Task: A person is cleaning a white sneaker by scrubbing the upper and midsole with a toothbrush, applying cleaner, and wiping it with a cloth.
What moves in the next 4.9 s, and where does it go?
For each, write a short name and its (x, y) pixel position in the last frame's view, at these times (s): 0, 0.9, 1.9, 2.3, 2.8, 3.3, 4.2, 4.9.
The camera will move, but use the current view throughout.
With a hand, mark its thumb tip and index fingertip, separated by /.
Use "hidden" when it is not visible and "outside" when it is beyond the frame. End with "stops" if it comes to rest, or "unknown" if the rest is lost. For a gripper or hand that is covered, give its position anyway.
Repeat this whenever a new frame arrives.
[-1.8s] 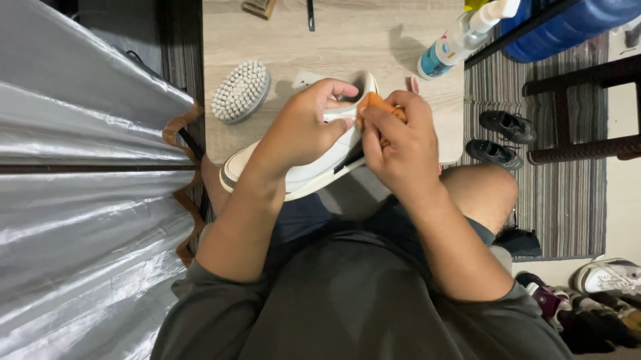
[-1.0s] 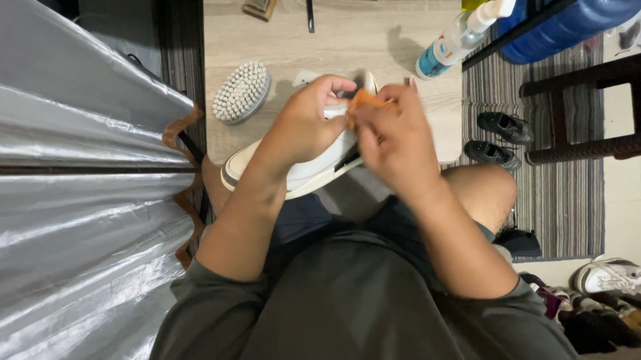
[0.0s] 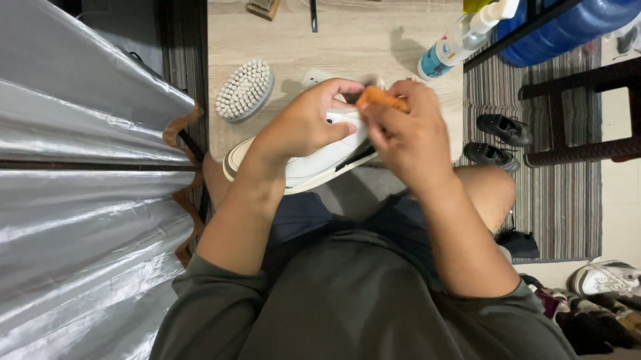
white sneaker: (309, 165) (314, 163) (312, 173) (279, 140) (283, 151) (287, 151) (285, 153) (282, 146)
orange cloth: (379, 99) (402, 104) (395, 119) (391, 147) (395, 140) (393, 142) (427, 91) (379, 44)
left hand: (351, 128)/(360, 89) (349, 129)/(361, 92) (357, 145)/(372, 106) (365, 160)/(378, 134) (369, 168)/(380, 134) (372, 167)/(379, 129) (387, 114)/(379, 123) (369, 117)/(369, 128)
right hand: (367, 111)/(367, 111) (396, 112)/(390, 107) (395, 129)/(400, 108) (384, 153)/(396, 134) (388, 149)/(385, 140) (389, 153)/(395, 131) (424, 106)/(439, 71) (382, 107)/(397, 83)

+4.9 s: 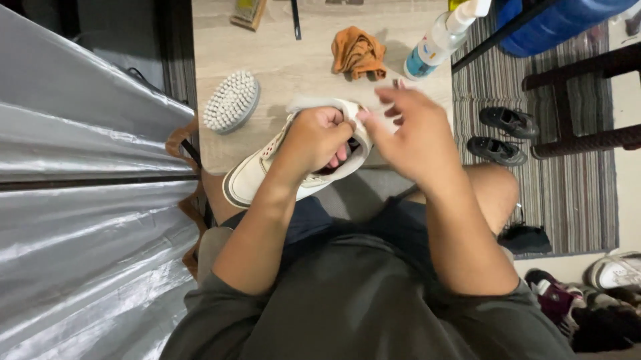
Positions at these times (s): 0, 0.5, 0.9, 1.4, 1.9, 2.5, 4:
clear spray bottle with blue label: (437, 45) (437, 45) (437, 45) (437, 45) (437, 45) (437, 45) (409, 205)
right hand: (363, 116)/(377, 92) (386, 116)/(379, 121) (382, 117)/(379, 123) (382, 116)/(379, 121) (382, 115)/(378, 122) (419, 111)/(421, 110) (389, 163)/(377, 156)

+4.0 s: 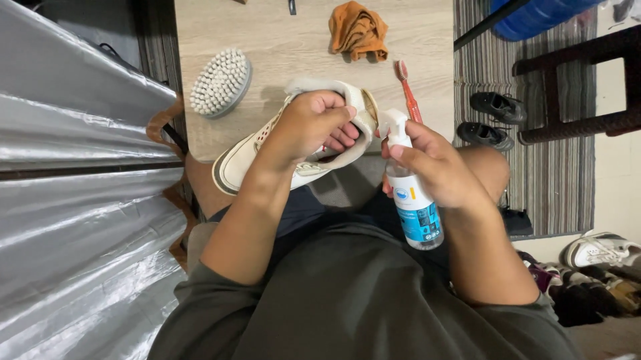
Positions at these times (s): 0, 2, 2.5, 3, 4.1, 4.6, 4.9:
clear spray bottle with blue label: (413, 195) (428, 25) stops
red toothbrush: (411, 100) (411, 100) (418, 114) (390, 138) (387, 118) (387, 110) (408, 141)
left hand: (355, 111)/(354, 119) (354, 110)/(355, 121) (358, 112)/(356, 121) (356, 110)/(355, 120) (358, 112)/(357, 121) (359, 112)/(361, 126) (369, 107)/(365, 127)

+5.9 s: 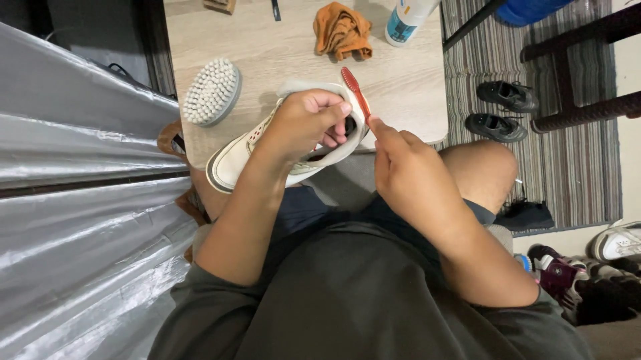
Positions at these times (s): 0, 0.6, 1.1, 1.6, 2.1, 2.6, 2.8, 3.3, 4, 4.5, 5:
red toothbrush: (363, 104) (377, 132) (371, 148) (356, 128) (351, 112) (353, 116) (365, 137) (348, 114) (363, 135) (348, 107) (354, 116)
left hand: (348, 107)/(350, 116) (353, 100)/(353, 119) (345, 113)/(343, 122) (346, 115)/(341, 126) (345, 115)/(340, 126) (333, 115)/(332, 126) (333, 115)/(334, 125) (345, 114)/(341, 125) stops
right hand: (377, 144)/(372, 124) (396, 179)/(391, 151) (400, 194)/(391, 165) (385, 171)/(378, 142) (380, 154)/(375, 127) (380, 162)/(375, 127) (393, 185)/(386, 146) (380, 160)/(374, 130) (398, 176)/(388, 151) (376, 150)/(371, 123) (379, 154)/(376, 130)

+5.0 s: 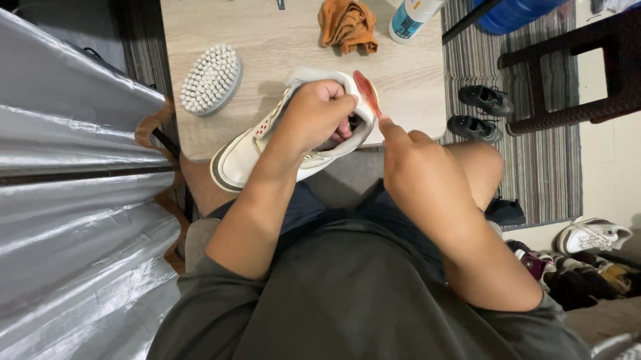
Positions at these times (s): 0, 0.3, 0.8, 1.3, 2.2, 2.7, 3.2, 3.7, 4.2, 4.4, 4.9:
red toothbrush: (375, 106) (387, 132) (378, 111) (372, 106) (378, 110) (379, 111) (390, 126) (392, 128) (388, 118) (396, 125) (395, 121)
left hand: (355, 106)/(351, 116) (353, 105)/(351, 116) (352, 102)/(348, 118) (354, 98)/(351, 118) (356, 98)/(351, 120) (355, 101)/(353, 119) (355, 98)/(356, 112) (359, 97)/(358, 111) (364, 93)/(361, 109) stops
right hand: (391, 146)/(387, 123) (409, 175)/(400, 147) (396, 149)/(389, 126) (399, 158)/(387, 120) (401, 165)/(390, 126) (399, 160)/(392, 127) (400, 158)/(397, 138) (409, 160)/(397, 139) (400, 154)/(389, 134) (410, 164)/(399, 145) (414, 162)/(403, 144)

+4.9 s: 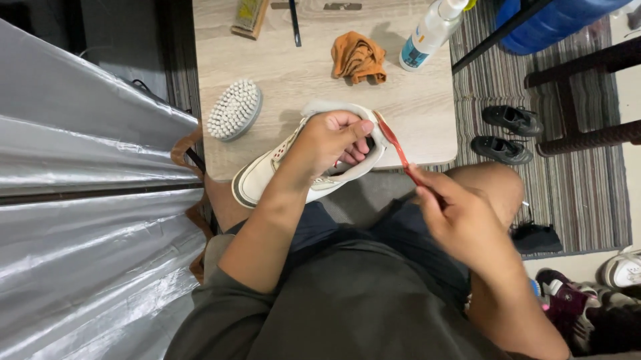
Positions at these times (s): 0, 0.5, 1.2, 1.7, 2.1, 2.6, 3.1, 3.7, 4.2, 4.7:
red toothbrush: (399, 150) (387, 136) (385, 132) (386, 131) (399, 154) (391, 146) (383, 132) (382, 126) (392, 149) (395, 150)
right hand: (417, 188)/(406, 172) (398, 170)/(393, 151) (394, 168)/(390, 149) (400, 168)/(398, 149) (417, 197)/(413, 167) (410, 189)/(404, 164) (399, 173)/(394, 148) (398, 172)/(394, 145) (413, 191)/(406, 165) (420, 196)/(407, 167)

